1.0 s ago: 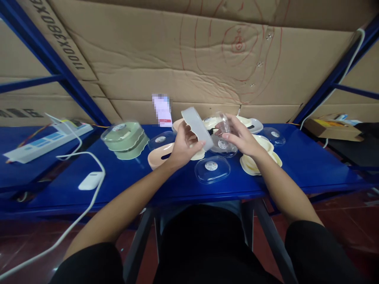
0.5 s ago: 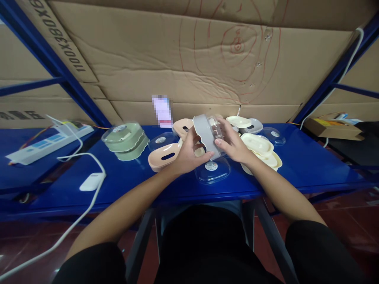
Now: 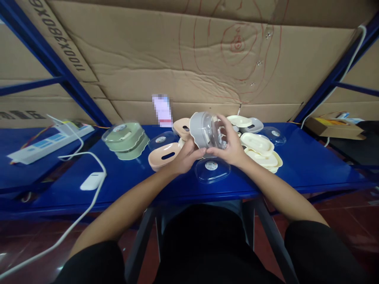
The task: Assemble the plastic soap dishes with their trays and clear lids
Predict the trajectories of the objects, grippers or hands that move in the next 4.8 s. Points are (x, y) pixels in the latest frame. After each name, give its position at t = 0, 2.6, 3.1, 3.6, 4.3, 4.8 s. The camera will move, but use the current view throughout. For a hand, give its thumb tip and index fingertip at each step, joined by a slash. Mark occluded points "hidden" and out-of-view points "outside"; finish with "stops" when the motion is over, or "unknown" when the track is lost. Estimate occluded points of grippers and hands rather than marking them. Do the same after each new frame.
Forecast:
grey soap dish with tray: (200, 130) (117, 127) hidden hidden (115, 128) (115, 128)
clear plastic lid: (216, 132) (115, 119) hidden hidden (112, 120) (112, 120)
left hand: (209, 150)/(213, 131) (125, 100)/(117, 117) unknown
right hand: (205, 153)/(215, 115) (204, 147)/(206, 152) (204, 148)/(206, 153) (204, 147)/(206, 153) (193, 254)/(181, 255) unknown

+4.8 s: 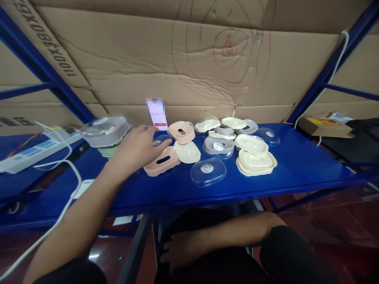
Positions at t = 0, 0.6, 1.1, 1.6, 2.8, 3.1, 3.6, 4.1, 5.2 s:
pink slotted soap dish: (181, 132) (184, 132) (184, 130) (184, 130) (181, 125) (190, 128) (202, 131) (207, 135) (196, 141)
cream plastic tray: (187, 152) (187, 152) (187, 152) (187, 152) (187, 152) (187, 152) (187, 152) (188, 151) (181, 137)
clear plastic lid: (208, 172) (208, 172) (208, 172) (208, 172) (200, 177) stops
left hand: (168, 140)/(160, 132) (185, 145)/(183, 134) (182, 143)/(183, 135) (182, 142)/(183, 136) (181, 139)/(183, 134) (191, 149)/(196, 144) (202, 164)/(213, 163) (184, 143)/(173, 139) (187, 138)/(177, 131)

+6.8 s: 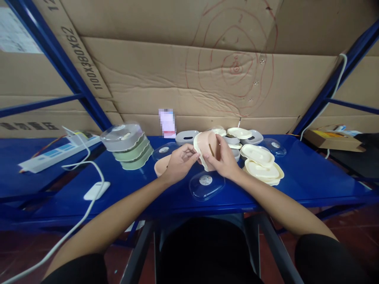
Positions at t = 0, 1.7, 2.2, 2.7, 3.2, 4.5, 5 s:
pink slotted soap dish: (207, 148) (219, 137) (205, 150) (189, 137) (192, 142) (202, 146) (202, 147)
cream plastic tray: (198, 150) (208, 135) (208, 153) (189, 139) (193, 143) (202, 146) (203, 147)
clear plastic lid: (207, 184) (207, 184) (207, 184) (206, 183) (211, 148) (207, 146) (206, 146)
left hand: (204, 155)/(198, 155) outside/(269, 278) (207, 147)/(207, 145) (181, 132)/(181, 134) (185, 133)/(183, 137) (196, 139)/(192, 141) (204, 146)/(198, 141)
right hand: (203, 155)/(213, 134) (209, 147)/(225, 125) (200, 167)/(207, 134) (217, 200)/(201, 173) (206, 165)/(207, 137) (204, 161)/(209, 133) (203, 163)/(207, 134)

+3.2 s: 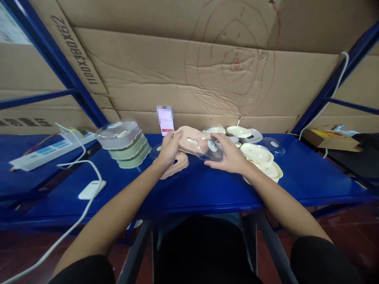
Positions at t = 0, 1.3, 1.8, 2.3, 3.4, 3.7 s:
pink slotted soap dish: (191, 140) (201, 145) (201, 146) (204, 146) (201, 145) (194, 140)
cream plastic tray: (191, 142) (201, 145) (202, 146) (203, 147) (200, 146) (194, 141)
clear plastic lid: (210, 148) (206, 145) (205, 146) (205, 145) (202, 144) (195, 138)
left hand: (184, 131)/(182, 136) (195, 138)/(191, 140) (203, 145)/(197, 140) unknown
right hand: (205, 164)/(206, 136) (203, 160)/(209, 132) (202, 162)/(206, 133) (210, 147)/(213, 136) (219, 138)/(214, 144) (224, 134)/(226, 135)

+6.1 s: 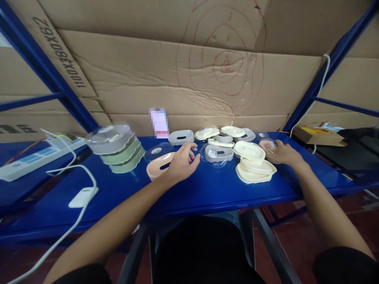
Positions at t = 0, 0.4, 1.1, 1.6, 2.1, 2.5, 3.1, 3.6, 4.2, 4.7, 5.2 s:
cream plastic tray: (232, 131) (232, 131) (230, 131) (221, 126) (185, 140) (183, 141) (178, 137) (180, 140) (181, 142) stops
clear plastic lid: (215, 155) (215, 155) (215, 155) (215, 155) (211, 155) (210, 155) (199, 173) (198, 177) stops
grey slotted soap dish: (219, 153) (219, 153) (219, 153) (219, 153) (219, 153) (219, 153) (219, 153) (219, 153) (213, 154) (213, 154) (204, 151)
left hand: (197, 155)/(197, 149) (196, 154)/(196, 150) (187, 165)/(178, 152) (194, 147)/(190, 142) (181, 140)/(182, 137) (178, 138)/(180, 135) (172, 134)/(174, 131) (174, 133)/(177, 133) (175, 134)/(177, 135) stops

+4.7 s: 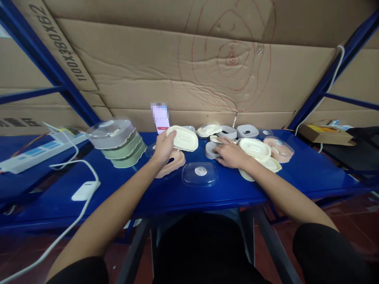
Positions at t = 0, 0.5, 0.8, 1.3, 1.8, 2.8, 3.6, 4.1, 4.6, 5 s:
cream plastic tray: (182, 139) (183, 139) (187, 142) (188, 143) (199, 146) (189, 143) (195, 148) (200, 152) (200, 152) (201, 158)
clear plastic lid: (200, 174) (200, 174) (200, 174) (200, 174) (200, 174) (200, 167) (204, 149) (204, 150) (204, 149) (201, 155)
grey slotted soap dish: (215, 151) (207, 148) (201, 143) (201, 143) (201, 144) (190, 141) (196, 147) (200, 151) (201, 152) (201, 158)
left hand: (177, 131)/(179, 132) (178, 129)/(180, 133) (186, 132)/(190, 134) (197, 140)/(200, 136) (196, 142)/(197, 136) (182, 131)/(183, 135) unknown
right hand: (218, 159)/(215, 156) (207, 158)/(205, 150) (201, 159)/(197, 147) (202, 158)/(195, 150) (202, 160)/(197, 149) (204, 182)/(194, 155) (205, 164)/(202, 135) (205, 167)/(201, 137) (204, 162)/(204, 137) (202, 156)/(205, 153)

